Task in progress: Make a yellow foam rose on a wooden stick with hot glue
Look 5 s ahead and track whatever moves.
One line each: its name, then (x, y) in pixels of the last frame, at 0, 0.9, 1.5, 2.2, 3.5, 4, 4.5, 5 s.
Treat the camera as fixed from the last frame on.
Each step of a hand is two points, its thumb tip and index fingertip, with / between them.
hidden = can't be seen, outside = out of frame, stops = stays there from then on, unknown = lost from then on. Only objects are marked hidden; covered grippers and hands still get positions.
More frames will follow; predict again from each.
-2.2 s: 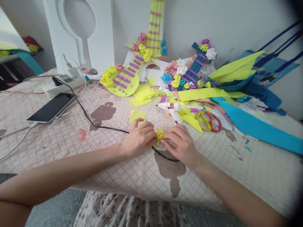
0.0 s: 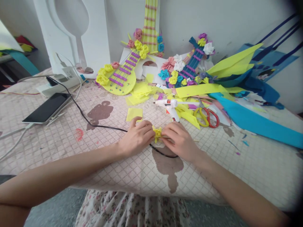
thin wooden stick: (177, 139) (179, 140) (183, 141) hidden (214, 145) stops
white hot glue gun: (170, 107) (170, 107) (170, 107) (170, 107) (191, 134) (191, 136) (190, 135) (188, 134)
right hand: (162, 137)/(162, 138) (165, 139)/(164, 135) (191, 144)/(188, 145) (174, 119)/(177, 113) (190, 147)/(195, 149) (190, 149)/(197, 149) unknown

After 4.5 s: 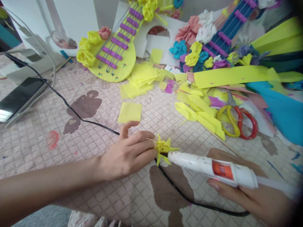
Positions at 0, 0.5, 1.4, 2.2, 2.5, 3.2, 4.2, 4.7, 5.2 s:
yellow foam flower: (162, 149) (163, 149) (163, 150) (162, 149) (163, 149) (152, 131) (152, 131) (151, 130) (140, 118)
white hot glue gun: (217, 169) (216, 168) (215, 168) (225, 165) (247, 145) (183, 104) (185, 105) (187, 108) (184, 140)
left hand: (151, 150)/(156, 154) (155, 152)/(159, 155) (158, 153)/(164, 145) (155, 150)/(163, 143) (152, 150)/(161, 141) (144, 133)/(151, 122) (144, 135)/(151, 123) (146, 135)/(152, 119) (137, 124)/(143, 106)

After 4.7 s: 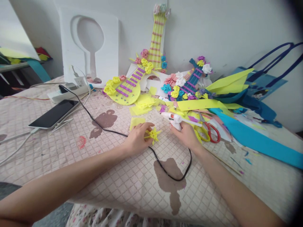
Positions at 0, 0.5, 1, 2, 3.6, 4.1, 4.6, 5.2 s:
yellow foam flower: (153, 135) (147, 126) (147, 126) (152, 133) stops
thin wooden stick: (223, 163) (223, 163) (223, 163) (223, 163) (223, 163) (223, 163) (223, 163) (224, 153)
white hot glue gun: (174, 120) (174, 133) (171, 135) (170, 120) stops
left hand: (150, 138)/(154, 127) (144, 131)/(149, 119) (145, 131)/(150, 119) (149, 136)/(153, 123) (149, 137)/(153, 129) (148, 133)/(149, 125) (145, 128)/(145, 127) (145, 129)/(145, 129)
right hand: (171, 126)/(172, 124) (171, 141)/(171, 137) (169, 142)/(170, 141) (168, 126)/(168, 122) (163, 144)/(161, 146) (183, 137)/(184, 140) (205, 145)/(206, 146) (203, 140)/(205, 142)

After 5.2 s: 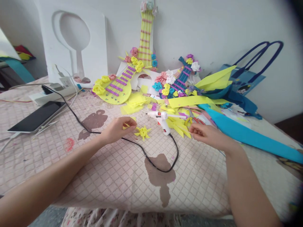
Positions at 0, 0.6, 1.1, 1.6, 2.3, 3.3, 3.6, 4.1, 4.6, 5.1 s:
thin wooden stick: (213, 146) (167, 140) (165, 139) (163, 140) (162, 141) (166, 142) stops
left hand: (136, 127)/(136, 127) (137, 137)/(137, 132) (138, 138)/(139, 135) (137, 138)/(138, 136) (140, 137)/(141, 135) (138, 135)/(140, 135) (139, 136)/(141, 134) (143, 141)/(144, 137) (143, 139)/(144, 140) (143, 139)/(144, 140)
right hand: (191, 135)/(193, 136) (164, 139)/(160, 140) (161, 138)/(157, 138) (159, 140)/(156, 140) (158, 141)/(155, 142) (159, 142)/(157, 142) (158, 141)/(158, 142) (157, 141)/(156, 141) stops

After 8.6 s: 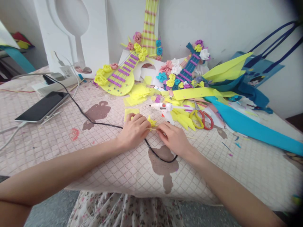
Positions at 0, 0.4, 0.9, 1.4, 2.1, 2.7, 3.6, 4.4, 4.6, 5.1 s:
yellow foam flower: (151, 122) (152, 121) (152, 121) (151, 123) (151, 125) (152, 124) (152, 125) (152, 125) (152, 126) (153, 128)
thin wooden stick: (169, 132) (169, 131) (169, 131) (173, 132) (172, 134) (173, 136) stops
right hand: (159, 131)/(157, 132) (159, 131)/(157, 132) (159, 131)/(157, 131) (155, 131)/(154, 132) (155, 133)/(153, 135) stops

